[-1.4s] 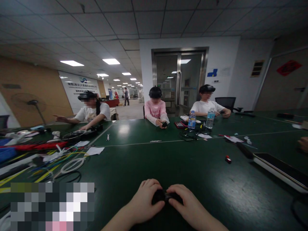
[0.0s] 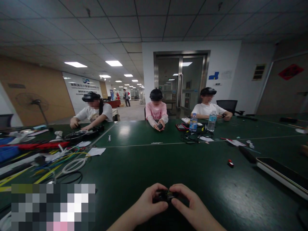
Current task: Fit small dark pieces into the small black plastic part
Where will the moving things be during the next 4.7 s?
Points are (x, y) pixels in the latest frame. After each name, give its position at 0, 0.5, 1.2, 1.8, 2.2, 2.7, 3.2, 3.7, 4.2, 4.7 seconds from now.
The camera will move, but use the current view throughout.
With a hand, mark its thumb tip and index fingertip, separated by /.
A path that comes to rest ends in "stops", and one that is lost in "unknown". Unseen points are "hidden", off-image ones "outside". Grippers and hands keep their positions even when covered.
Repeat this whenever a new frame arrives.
small dark piece with metal tip: (170, 195) (170, 197) (169, 197) (181, 178) (188, 174) (187, 175) (173, 190) (169, 197) (170, 199) (167, 193)
left hand: (169, 208)/(168, 194) (168, 209)/(169, 192) (167, 208)/(167, 192) (166, 205)/(166, 192) (166, 206)/(165, 191) (166, 207)/(166, 190) (166, 206)/(166, 191) (167, 208)/(167, 192) (167, 208)/(167, 193) (166, 202)/(166, 190)
right hand: (172, 199)/(168, 193) (172, 200)/(167, 194) (171, 202)/(167, 197) (184, 180)/(180, 175) (191, 174)/(188, 171) (189, 176)/(187, 172) (174, 191)/(171, 188) (172, 201)/(168, 197) (173, 203)/(167, 199) (175, 205)/(167, 194)

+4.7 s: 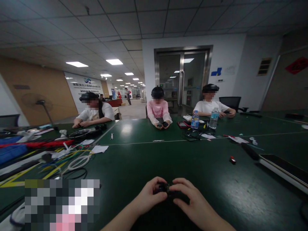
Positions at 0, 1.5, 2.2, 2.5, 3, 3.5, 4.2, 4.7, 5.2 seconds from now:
black plastic part: (166, 189) (167, 193) (168, 196) stops
small dark piece with metal tip: (169, 189) (170, 191) (172, 196) stops
left hand: (168, 197)/(168, 186) (170, 202)/(172, 188) (169, 207)/(172, 192) (167, 204)/(170, 194) (167, 203)/(166, 201) (165, 204)/(166, 203) (167, 204)/(170, 191) (167, 203)/(172, 190) (167, 204)/(172, 193)
right hand: (177, 200)/(169, 190) (178, 197)/(170, 194) (175, 201)/(170, 192) (176, 200)/(171, 194) stops

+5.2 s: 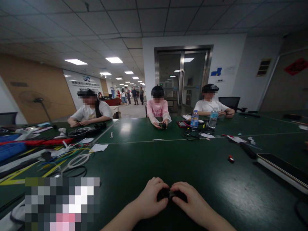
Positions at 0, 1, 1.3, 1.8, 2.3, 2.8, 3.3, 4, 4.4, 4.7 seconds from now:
black plastic part: (167, 194) (168, 194) (167, 193) (166, 191) (165, 185) (165, 187) (165, 187) (167, 188) (166, 189) (167, 191)
small dark piece with metal tip: (171, 194) (180, 178) (188, 173) (193, 170) (191, 170) (189, 170) (189, 170) (179, 177) (172, 190) (171, 191)
left hand: (166, 202)/(171, 191) (166, 201)/(170, 192) (165, 202)/(170, 192) (166, 201)/(170, 183) (166, 194)/(167, 179) (165, 199)/(168, 182) (164, 199)/(169, 183) (168, 200)/(170, 184) stops
right hand: (175, 199)/(170, 193) (181, 178)/(179, 175) (189, 172)/(186, 169) (196, 168)/(193, 167) (193, 169)/(191, 166) (191, 170)/(189, 168) (190, 170)/(188, 167) (180, 181)/(177, 175) (174, 196)/(168, 191) (175, 201)/(168, 187)

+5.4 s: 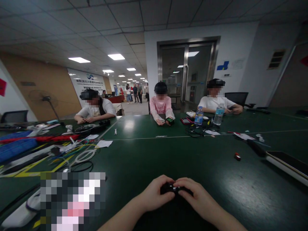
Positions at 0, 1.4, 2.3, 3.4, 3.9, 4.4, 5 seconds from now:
small dark piece with metal tip: (175, 189) (174, 189) (174, 189) (174, 188) (174, 189) (174, 188) (186, 171)
right hand: (180, 191)/(173, 187) (179, 193)/(172, 187) (177, 194)/(171, 183) (177, 193)/(172, 185) (176, 194)/(172, 188) (176, 191)/(172, 186) (188, 172)/(185, 166)

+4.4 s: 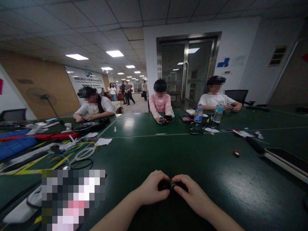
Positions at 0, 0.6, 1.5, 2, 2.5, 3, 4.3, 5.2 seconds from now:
small dark piece with metal tip: (173, 185) (186, 168) (193, 164) (191, 164) (182, 171) (173, 185) stops
left hand: (168, 193)/(171, 184) (168, 195)/(170, 183) (166, 193)/(170, 180) (170, 194)/(173, 178) (169, 194)/(173, 179) (170, 194)/(173, 180) (175, 193)/(171, 179) (173, 194)/(171, 180)
right hand: (175, 187)/(171, 183) (187, 169)/(184, 163) (196, 164)/(193, 160) (195, 165)/(191, 160) (183, 174)/(180, 167) (177, 190)/(171, 184) (178, 188)/(175, 183) (176, 187)/(172, 181)

